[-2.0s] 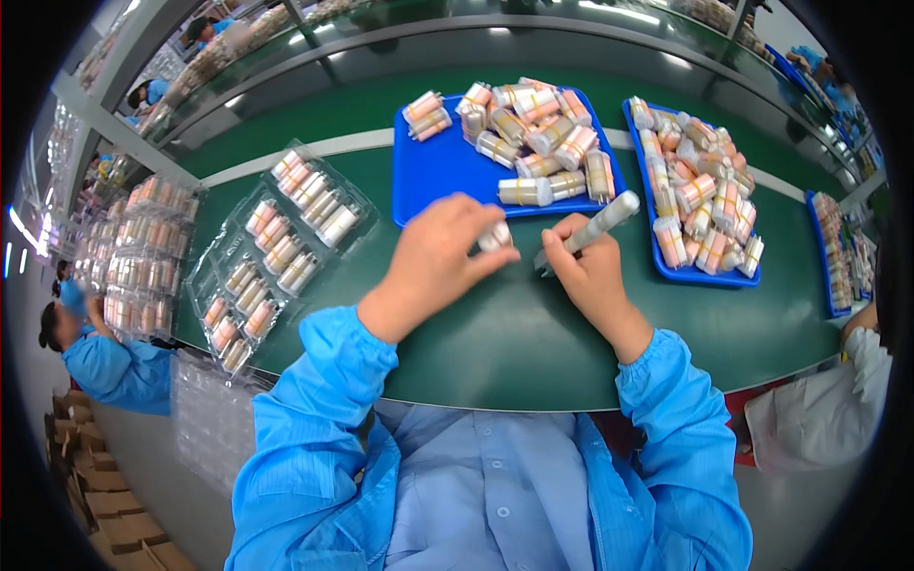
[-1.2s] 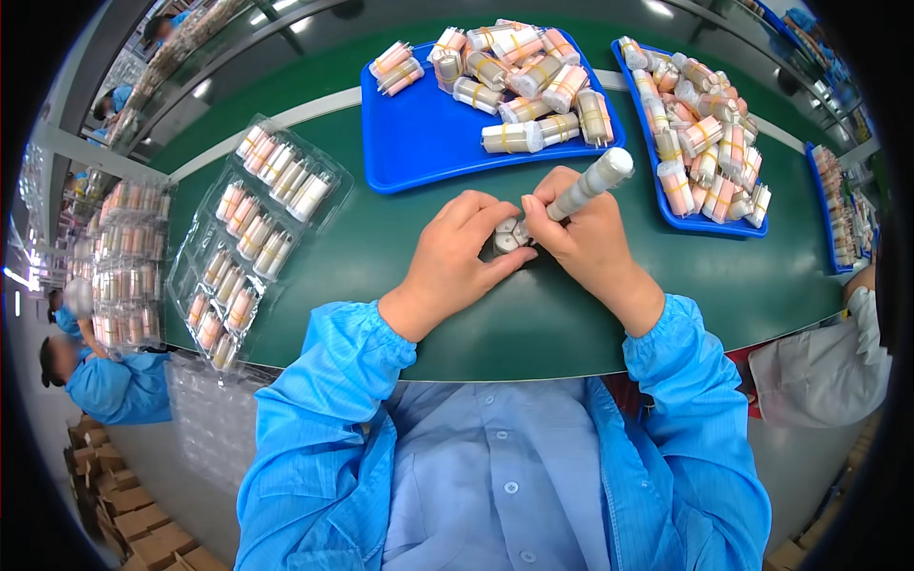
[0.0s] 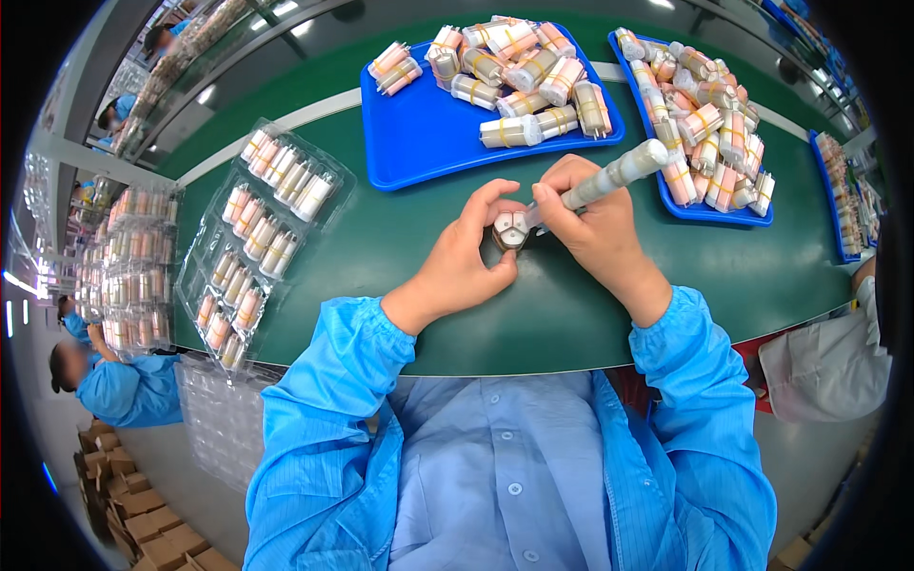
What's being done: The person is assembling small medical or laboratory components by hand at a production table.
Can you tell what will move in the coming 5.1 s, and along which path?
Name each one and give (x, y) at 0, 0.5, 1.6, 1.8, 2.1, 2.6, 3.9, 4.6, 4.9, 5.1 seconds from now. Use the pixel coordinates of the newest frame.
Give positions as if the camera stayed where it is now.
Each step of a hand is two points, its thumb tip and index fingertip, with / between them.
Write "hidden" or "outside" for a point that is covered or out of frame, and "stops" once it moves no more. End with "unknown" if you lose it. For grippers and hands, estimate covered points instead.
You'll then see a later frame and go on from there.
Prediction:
tape-wrapped pen-like tool: (597, 186) (578, 190) (560, 198) (552, 202) (543, 202) (541, 198) (590, 183) (587, 184) (596, 181) (601, 178)
banded bundle of three small tubes: (510, 230) (510, 231) (251, 197) (225, 196) stops
banded bundle of three small tubes: (388, 60) (388, 60) (388, 60) (388, 60) (395, 72) (409, 98) (517, 221) stops
banded bundle of three small tubes: (398, 77) (398, 77) (398, 77) (398, 77) (405, 95) (419, 129) (420, 114) stops
left hand: (510, 257)/(514, 182) (517, 258)/(506, 190) (230, 176)/(230, 169) (266, 118)/(263, 111) (413, 84)/(399, 40) (420, 141)/(409, 96) (528, 242)/(518, 175) (523, 247)/(518, 180) (521, 237)/(509, 175) (519, 250)/(518, 174)
right hand: (532, 192)/(546, 198) (522, 198)/(536, 199) (523, 205)/(538, 210) (518, 210)/(534, 212) (510, 211)/(526, 211) (510, 211)/(529, 208) (534, 191)/(547, 195) (530, 193)/(544, 196) (537, 188)/(548, 194) (538, 186)/(552, 192)

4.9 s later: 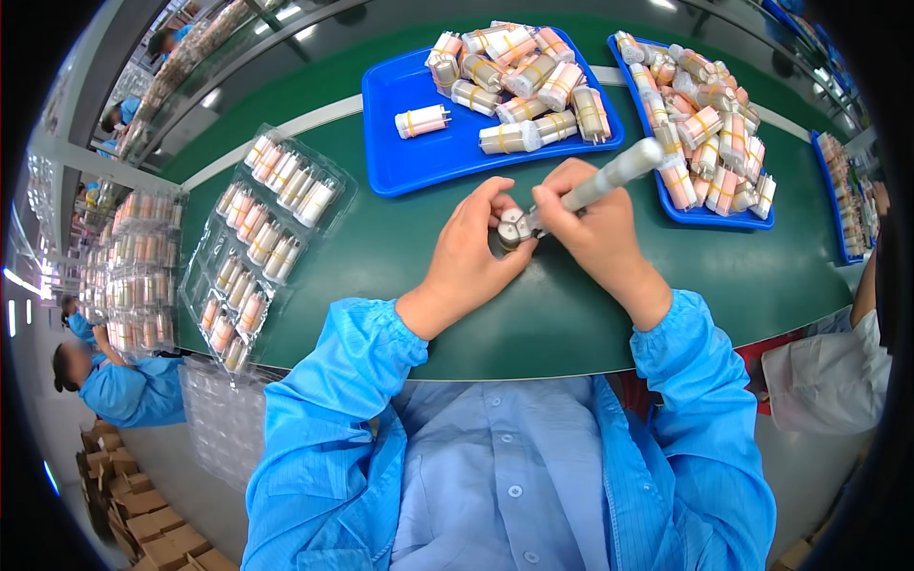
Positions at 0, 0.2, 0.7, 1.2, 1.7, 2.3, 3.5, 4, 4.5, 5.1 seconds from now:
tape-wrapped pen-like tool: (596, 187) (601, 184) (591, 184) (583, 178) (583, 179) (621, 164) (587, 214) (582, 205) (583, 201) (590, 201)
banded bundle of three small tubes: (514, 228) (516, 228) (516, 228) (383, 201) (389, 206) (398, 214) stops
banded bundle of three small tubes: (508, 138) (508, 138) (508, 138) (508, 138) (508, 138) (502, 164) (506, 246) (507, 241) stops
left hand: (522, 243)/(510, 181) (520, 255)/(519, 180) (514, 251)/(507, 195) (383, 215)/(369, 178) (445, 196)/(457, 140) (513, 191)/(494, 144) (522, 264)/(501, 198) (514, 259)/(499, 207) (519, 269)/(513, 204) (517, 264)/(513, 195)
right hand: (537, 194)/(548, 200) (538, 192)/(552, 199) (533, 191)/(546, 195) (533, 186)/(547, 194) (536, 186)/(549, 192) (568, 161)/(577, 170) (520, 215)/(534, 220) (524, 210)/(537, 216) (526, 209)/(540, 211) (530, 205)/(542, 209)

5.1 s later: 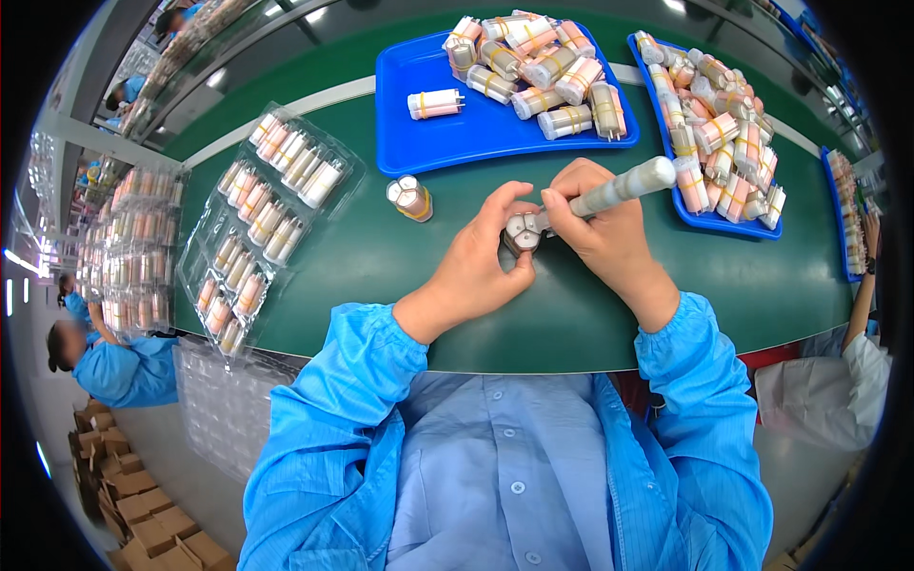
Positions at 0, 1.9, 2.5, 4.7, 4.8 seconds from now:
tape-wrapped pen-like tool: (606, 197) (585, 210) (614, 165) (556, 196) (626, 229)
banded bundle of three small tubes: (523, 231) (513, 243) (481, 268) hidden hidden
left hand: (526, 256)/(527, 186) (505, 263)/(516, 214) (447, 259)/(473, 199) (400, 114)/(402, 85) (426, 119)/(428, 88)
right hand: (545, 196)/(556, 202) (523, 214)/(538, 218) (562, 165)/(566, 181) (526, 216)/(529, 219) (560, 289)/(534, 284)

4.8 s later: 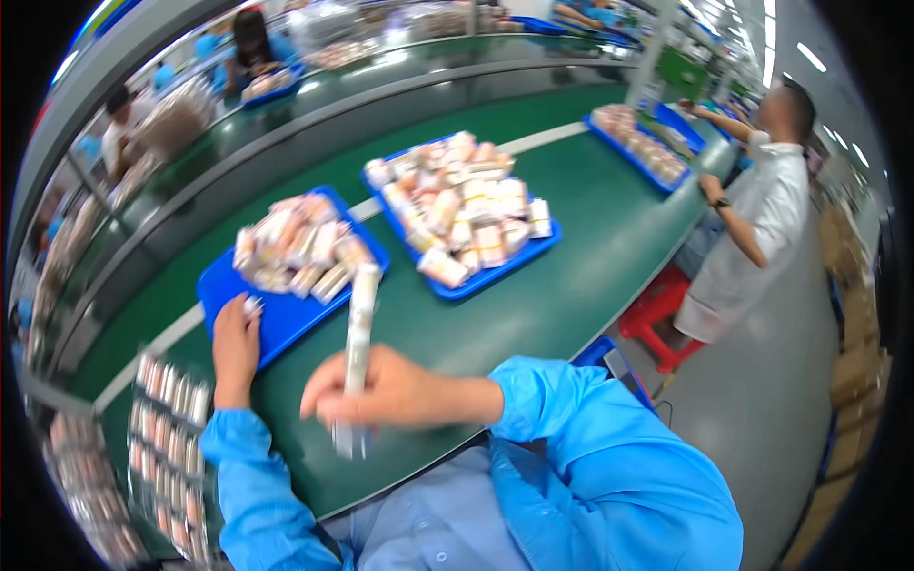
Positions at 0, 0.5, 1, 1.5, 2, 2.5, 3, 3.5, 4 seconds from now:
tape-wrapped pen-like tool: (358, 357) (618, 560) (434, 561) (379, 293) (366, 318) (369, 330) (365, 331) (371, 325) (377, 312)
banded bundle of three small tubes: (250, 308) (253, 313) (220, 319) (333, 369) (324, 375) (331, 379) (331, 380) (334, 381) (327, 376)
left hand: (252, 320)/(243, 294) (256, 324)/(248, 303) (235, 323)/(221, 308) (352, 385)/(330, 352) (350, 384)/(318, 360) (359, 389)/(327, 366) (354, 385)/(325, 362) (348, 391)/(322, 342) (348, 390)/(319, 343)
right hand: (328, 417)/(321, 420) outside outside (344, 315)/(351, 315) (348, 343)/(358, 338) (332, 353)/(342, 350) (332, 355)/(345, 354) (334, 348)/(347, 347) (334, 342)/(347, 341)

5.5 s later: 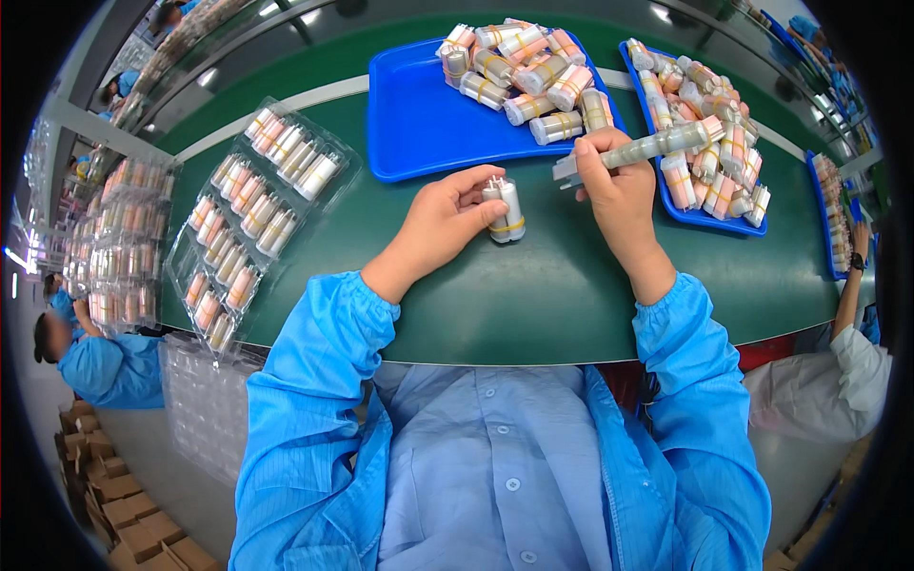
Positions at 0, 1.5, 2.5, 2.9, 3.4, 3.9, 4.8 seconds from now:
tape-wrapped pen-like tool: (638, 150) (678, 138) (605, 193) (601, 189) (617, 180) (593, 184) (607, 186)
banded bundle of three small tubes: (503, 210) (357, 202) stops
banded bundle of three small tubes: hidden (540, 182) (521, 224) (521, 226) (517, 219) (518, 218) (341, 230)
left hand: (503, 208)/(503, 172) (556, 212)/(554, 160) (528, 239)/(523, 198) (520, 250)/(524, 180) (520, 241)/(519, 173) (519, 239)/(517, 179) (346, 237)/(328, 201)
right hand: (572, 147)/(575, 156) (624, 126)/(624, 146) (544, 189)/(558, 198) (542, 191)/(556, 198) (552, 178)/(563, 188) (535, 187)/(548, 190) (555, 182)/(570, 194)

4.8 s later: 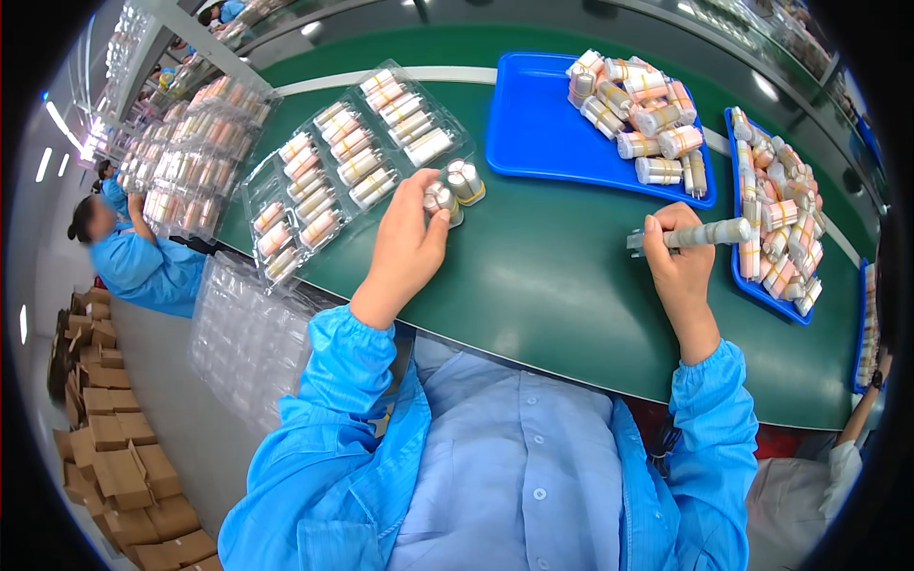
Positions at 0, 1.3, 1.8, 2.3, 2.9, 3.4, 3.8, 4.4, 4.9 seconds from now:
tape-wrapped pen-like tool: (690, 236) (676, 234) (670, 227) (666, 210) (350, 354) (276, 357) (266, 357) (343, 314) (367, 335)
banded bundle of three small tubes: (464, 181) (267, 175) (256, 186) (256, 186) (256, 186) (256, 186) (256, 186) (256, 186) hidden
banded bundle of three small tubes: (441, 203) (270, 197) (259, 204) (259, 204) (259, 204) (259, 204) (259, 204) (259, 204) hidden
empty clear plastic blister tray: (254, 340) (254, 340) (254, 340) (236, 355) (197, 402) (191, 408) (186, 411) (108, 414) (200, 188)
left hand: (443, 211)/(436, 172) (267, 158)/(270, 163) (234, 213)/(237, 215) (307, 358)/(298, 353) (232, 392)/(232, 377) (239, 412)/(239, 394) (231, 416)/(237, 399) (92, 452)/(90, 438) (192, 290)/(193, 275)
right hand: (647, 219)/(656, 234) (643, 224)/(651, 236) (640, 220)/(647, 233) (639, 204)/(647, 220) (326, 386)/(323, 369) (260, 400)/(260, 389) (253, 401)/(257, 393) (323, 332)/(326, 337) (354, 365)/(361, 361)

